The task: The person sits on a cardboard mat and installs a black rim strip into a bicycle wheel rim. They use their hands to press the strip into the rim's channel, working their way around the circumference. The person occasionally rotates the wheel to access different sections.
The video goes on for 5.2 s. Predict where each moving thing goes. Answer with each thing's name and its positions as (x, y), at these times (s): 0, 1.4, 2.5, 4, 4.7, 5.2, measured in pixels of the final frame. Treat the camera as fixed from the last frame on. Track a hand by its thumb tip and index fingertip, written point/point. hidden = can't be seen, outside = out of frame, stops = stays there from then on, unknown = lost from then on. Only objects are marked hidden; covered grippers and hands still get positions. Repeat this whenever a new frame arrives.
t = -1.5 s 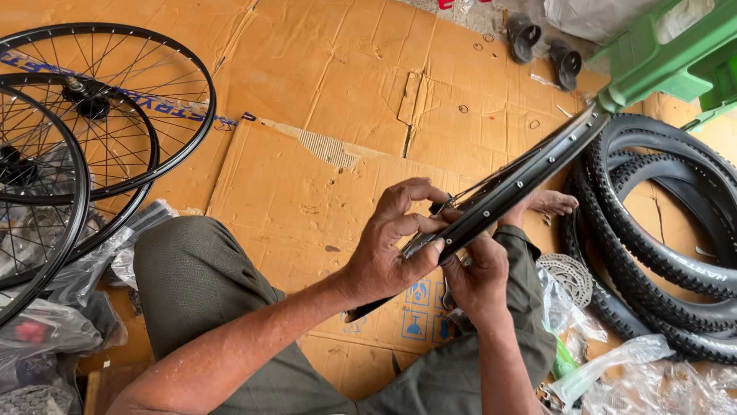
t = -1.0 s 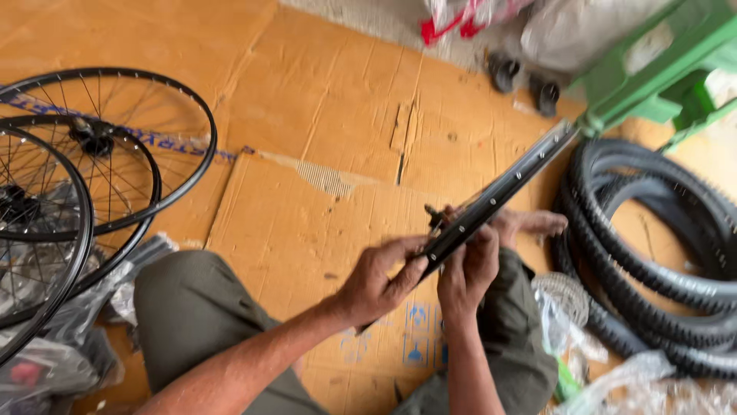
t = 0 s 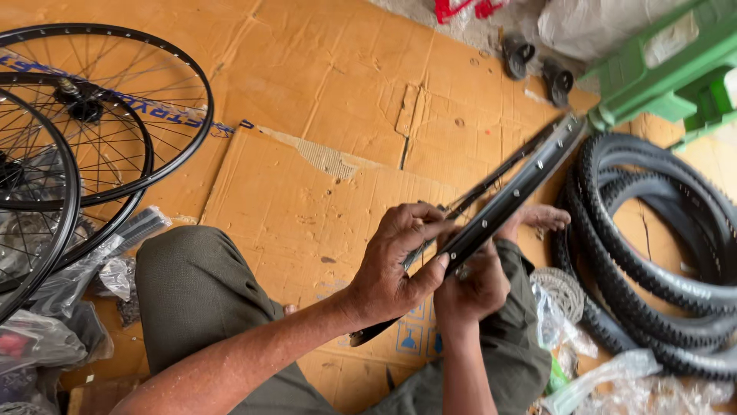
small silver spoke wrench: hidden (477, 254) hidden hidden hidden (447, 252)
left hand: (446, 261)/(452, 232) (439, 253)/(453, 220) (433, 263)/(446, 230) (444, 245)/(450, 224) (440, 262)/(459, 229) (444, 252)/(453, 223)
right hand: (446, 243)/(467, 259) (476, 271)/(484, 261) (426, 275)/(428, 244) (473, 230)/(464, 222) (473, 268)/(461, 250) (426, 257)/(442, 228)

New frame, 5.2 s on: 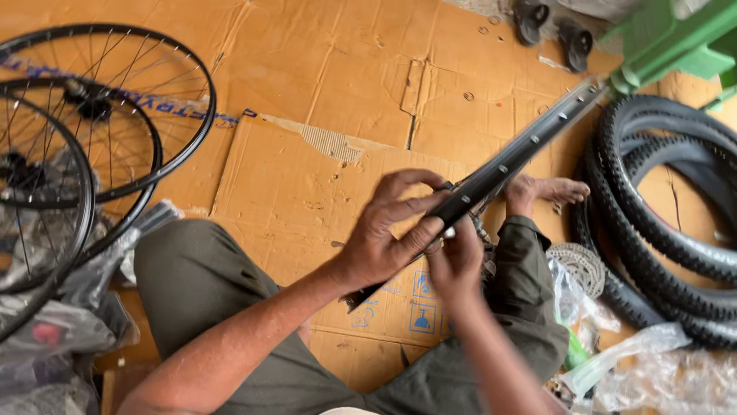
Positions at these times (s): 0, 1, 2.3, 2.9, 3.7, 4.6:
black spoked bicycle wheel: (474, 191) (476, 207) (464, 208) (462, 203) (476, 213) (477, 196)
left hand: (440, 230)/(450, 201) (444, 239)/(451, 232) (432, 237)/(451, 200) (432, 235)/(446, 199) (448, 241)/(440, 223) (441, 226)/(447, 208)
right hand: (428, 238)/(444, 208) (432, 237)/(448, 230) (460, 224)/(455, 213) (449, 227)/(438, 214) (455, 241)/(442, 206) (460, 215)/(468, 186)

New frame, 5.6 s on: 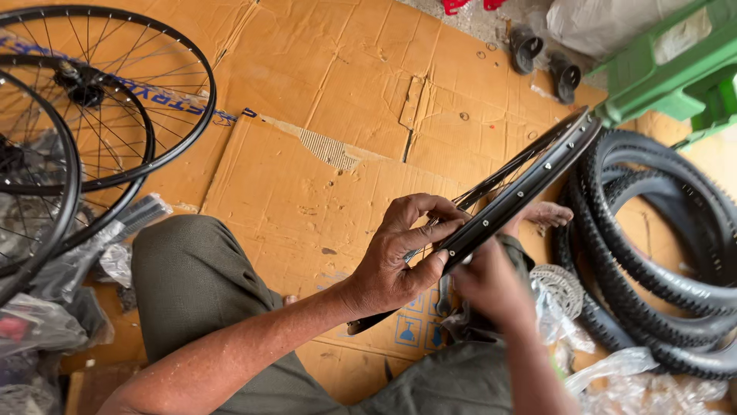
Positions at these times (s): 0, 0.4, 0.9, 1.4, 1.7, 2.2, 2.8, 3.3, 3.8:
black spoked bicycle wheel: (479, 221) (477, 220) (485, 216) (471, 215) (476, 221) (489, 225) (496, 224) (504, 228) (482, 230)
left hand: (446, 257)/(463, 226) (445, 252)/(459, 224) (447, 246)/(452, 218) (438, 249)/(457, 215) (437, 252)/(449, 224) (439, 260)/(444, 234) (447, 261)/(455, 246) (448, 263)/(454, 235) (439, 271)/(449, 252)
right hand: (439, 260)/(441, 245) (452, 248)/(463, 236) (446, 248)/(461, 246) (457, 244)/(442, 230) (458, 256)/(443, 225) (426, 254)/(432, 235) (435, 262)/(445, 241) (470, 242)/(479, 246) (433, 285)/(445, 270)

